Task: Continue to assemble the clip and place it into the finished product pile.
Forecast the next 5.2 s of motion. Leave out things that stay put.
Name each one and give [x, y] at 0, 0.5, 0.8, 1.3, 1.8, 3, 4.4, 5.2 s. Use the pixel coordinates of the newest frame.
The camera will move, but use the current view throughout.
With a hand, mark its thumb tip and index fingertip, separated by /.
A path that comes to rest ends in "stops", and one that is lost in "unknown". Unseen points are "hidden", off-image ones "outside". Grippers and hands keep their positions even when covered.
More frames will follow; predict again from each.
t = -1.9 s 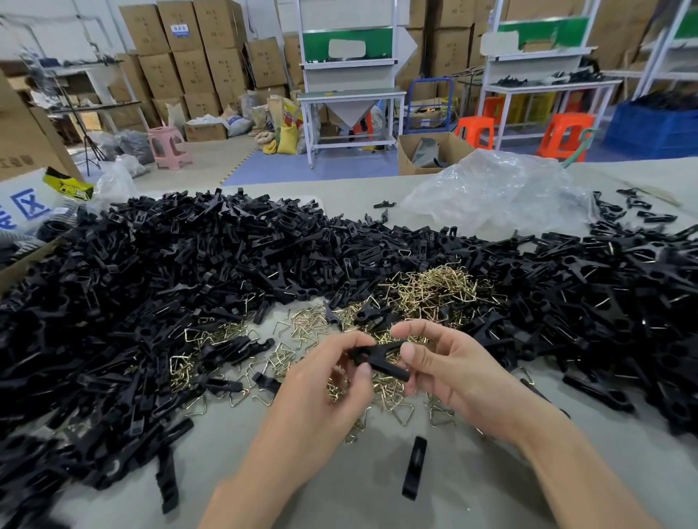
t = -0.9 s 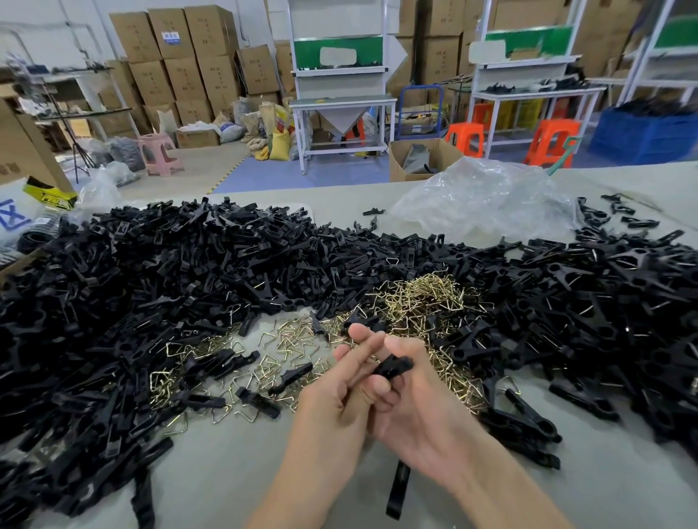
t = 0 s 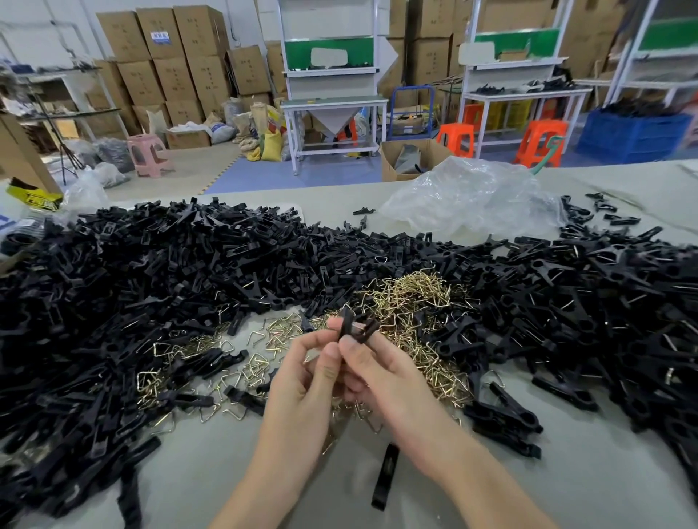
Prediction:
black plastic clip half: hidden hidden hidden [225, 351] [236, 328] [316, 352] [296, 347] [320, 338]
black plastic clip half: hidden hidden hidden [345, 322] [347, 322] [333, 353] [370, 333] [346, 342]
left hand: [339, 351]/[350, 339] [283, 346]/[285, 334] [224, 368]/[217, 349] [227, 361]/[213, 358] [233, 337]/[231, 322] [320, 359]/[332, 339] [285, 341]/[310, 330] [320, 350]/[324, 317]
right hand: [344, 331]/[322, 322] [455, 270]/[445, 261] [360, 348]/[341, 318] [362, 353]/[339, 345] [369, 346]/[347, 328] [336, 343]/[324, 335] [366, 331]/[361, 302] [344, 346]/[337, 316]

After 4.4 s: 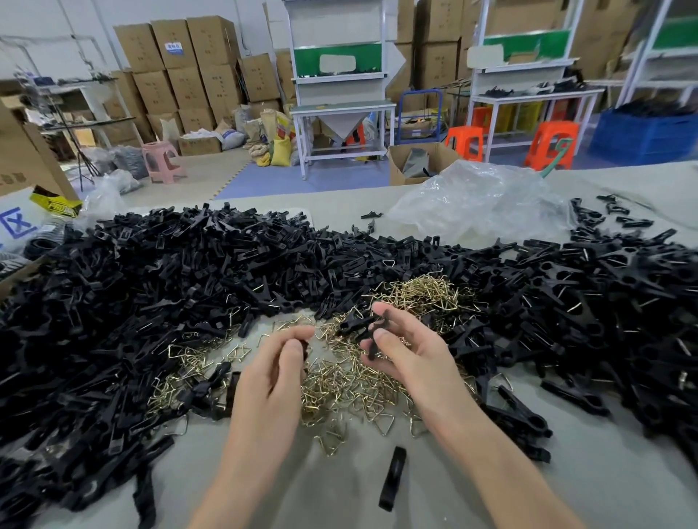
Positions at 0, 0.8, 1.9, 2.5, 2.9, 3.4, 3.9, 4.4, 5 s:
black plastic clip half: [304, 349] [328, 340] [341, 351] [356, 371] [330, 347] [312, 338] [316, 339] [323, 342] [327, 346]
black plastic clip half: [377, 336] [353, 344] [355, 348] [352, 354] [336, 334] [309, 326] [312, 327] [319, 330] [326, 334]
brass wire spring: hidden hidden hidden hidden hidden hidden [368, 389] [377, 328] [371, 333]
left hand: [294, 343]/[318, 333] [328, 352]/[332, 320] [333, 355]/[347, 345] [348, 373]/[355, 336] [314, 353]/[323, 338] [300, 345]/[303, 327] [303, 346]/[306, 326] [309, 351]/[311, 331] [318, 355]/[319, 332]
right hand: [373, 334]/[368, 305] [352, 349]/[344, 319] [355, 347]/[345, 314] [353, 358]/[336, 330] [377, 328]/[358, 318] [341, 412]/[348, 395] [355, 385]/[336, 374] [385, 328]/[375, 309] [383, 339]/[374, 328]

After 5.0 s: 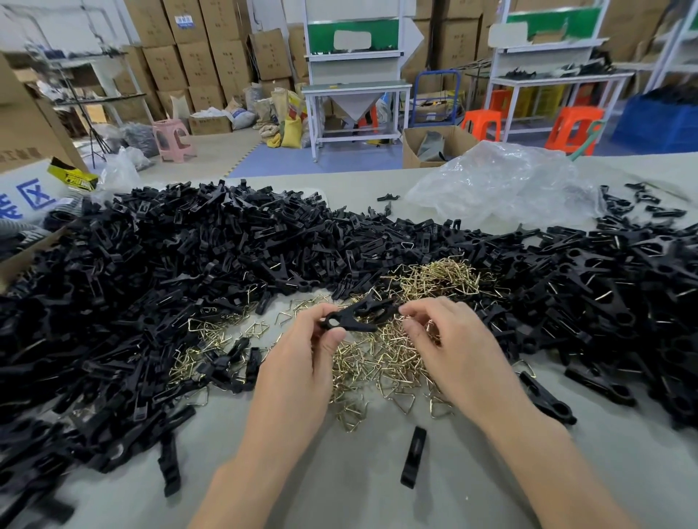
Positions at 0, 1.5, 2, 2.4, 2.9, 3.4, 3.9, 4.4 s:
black plastic clip half: [350, 324] [371, 332] [369, 330] [375, 331] [382, 337] [389, 351] [403, 355] [402, 353]
black plastic clip half: [348, 312] [369, 317] [369, 315] [373, 315] [379, 324] [382, 341] [399, 346] [399, 345]
brass wire spring: [393, 313] [387, 311] [378, 321] [384, 320] [387, 326] hidden hidden hidden
left hand: [341, 332]/[342, 310] [360, 341]/[372, 320] [355, 338]/[362, 314] [361, 338]/[370, 318] [369, 338]/[386, 325] [379, 343]/[395, 344] [399, 352]/[412, 369] [388, 361]/[410, 332]
right hand: [405, 319]/[395, 308] [397, 308]/[391, 297] [386, 316]/[375, 310] [389, 310]/[373, 311] [388, 310]/[352, 296] [380, 334]/[351, 309] [380, 323]/[341, 306] [381, 326]/[341, 307]

